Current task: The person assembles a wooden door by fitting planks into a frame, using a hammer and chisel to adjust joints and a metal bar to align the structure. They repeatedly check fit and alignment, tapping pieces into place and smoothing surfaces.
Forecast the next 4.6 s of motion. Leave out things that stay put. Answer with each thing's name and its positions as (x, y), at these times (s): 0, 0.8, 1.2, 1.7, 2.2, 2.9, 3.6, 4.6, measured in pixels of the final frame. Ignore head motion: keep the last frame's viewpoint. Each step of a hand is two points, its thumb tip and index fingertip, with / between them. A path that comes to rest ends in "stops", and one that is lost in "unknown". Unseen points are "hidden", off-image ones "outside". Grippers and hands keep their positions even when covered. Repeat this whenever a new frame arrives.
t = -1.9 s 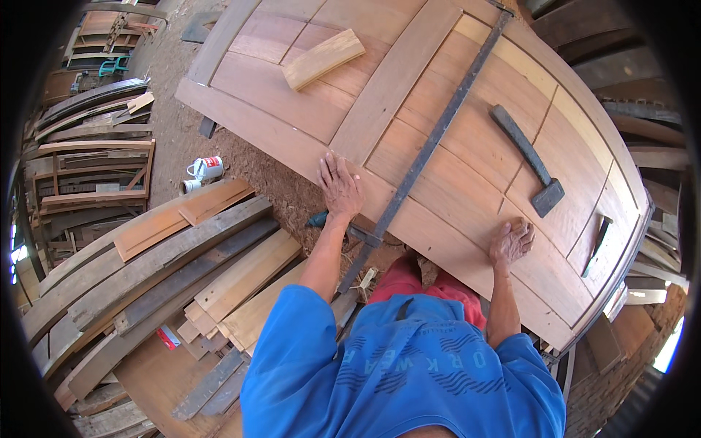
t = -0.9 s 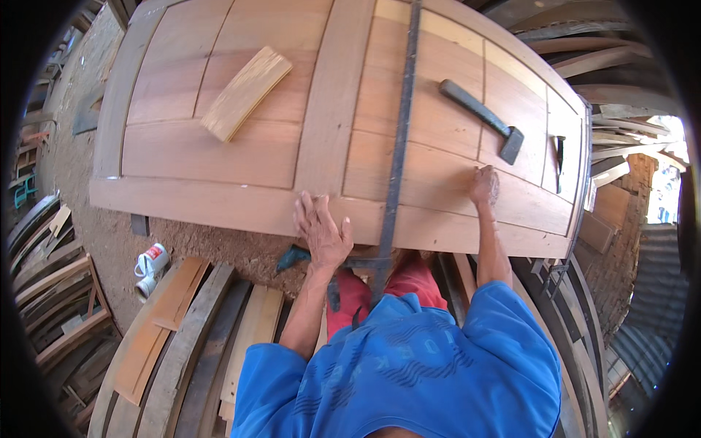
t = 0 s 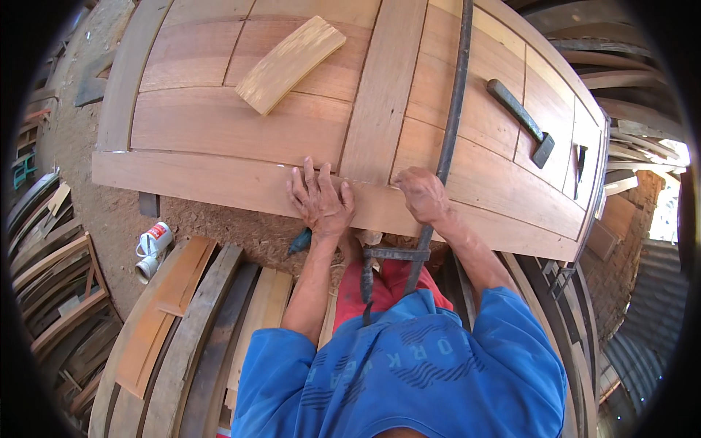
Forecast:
left hand: (342, 184)/(324, 165) (339, 188)/(322, 165) (343, 191)/(326, 166) (336, 189)/(319, 163) (266, 41)/(255, 18) (235, 26)/(227, 6) (232, 24)/(225, 8) (227, 18)/(221, 5)
right hand: (404, 190)/(398, 185) (411, 196)/(407, 189) (393, 193)/(391, 189) (441, 196)/(440, 192) (384, 143)/(391, 137) (397, 142)/(405, 151) (386, 139)/(394, 143) (384, 123)/(391, 126)

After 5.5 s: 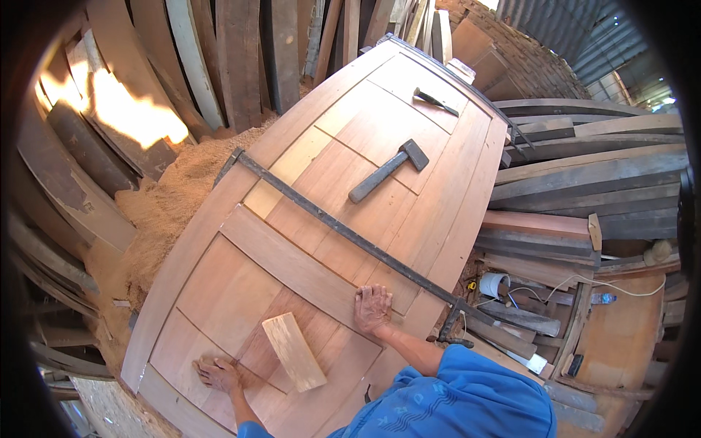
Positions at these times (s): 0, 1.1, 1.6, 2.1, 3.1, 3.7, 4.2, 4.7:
left hand: (215, 360)/(198, 359) (228, 336)/(205, 339) (229, 337)/(206, 340) (220, 325)/(198, 329) (445, 267)/(435, 239) (438, 265)/(436, 235) (431, 258)/(427, 231) (411, 251)/(410, 221)
right hand: (356, 300)/(362, 290) (364, 285)/(364, 278) (366, 286)/(366, 279) (355, 277)/(350, 271) (467, 235)/(468, 227) (473, 327)/(470, 330) (484, 347)/(482, 349) (549, 375)/(549, 379)

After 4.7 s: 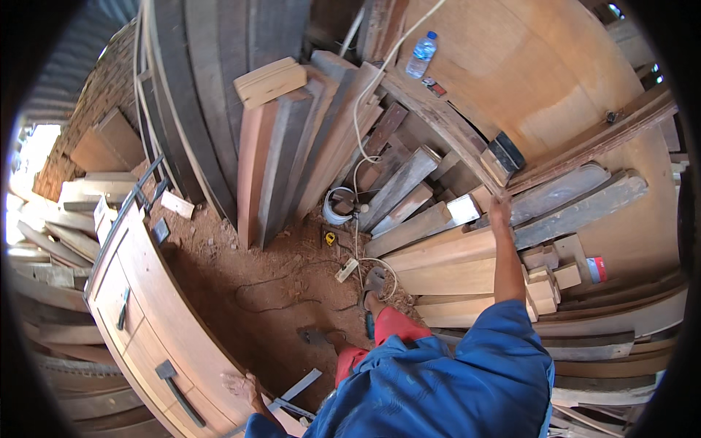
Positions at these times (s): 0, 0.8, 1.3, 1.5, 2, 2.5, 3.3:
small black box of nails: (506, 152) (491, 147) (264, 252) (217, 300) (210, 327) (219, 324) (203, 387)
left hand: (248, 371)/(220, 372) (316, 309)/(303, 299) (272, 283)/(253, 275) (237, 314)/(217, 305) (231, 331)/(212, 330) (238, 328)/(219, 329) (217, 388)/(215, 392)
right hand: (497, 196)/(505, 194) (499, 166)/(499, 160) (293, 237)/(285, 234) (237, 276)/(227, 276) (222, 314)/(220, 306) (225, 312)/(226, 307) (208, 341)/(210, 336)

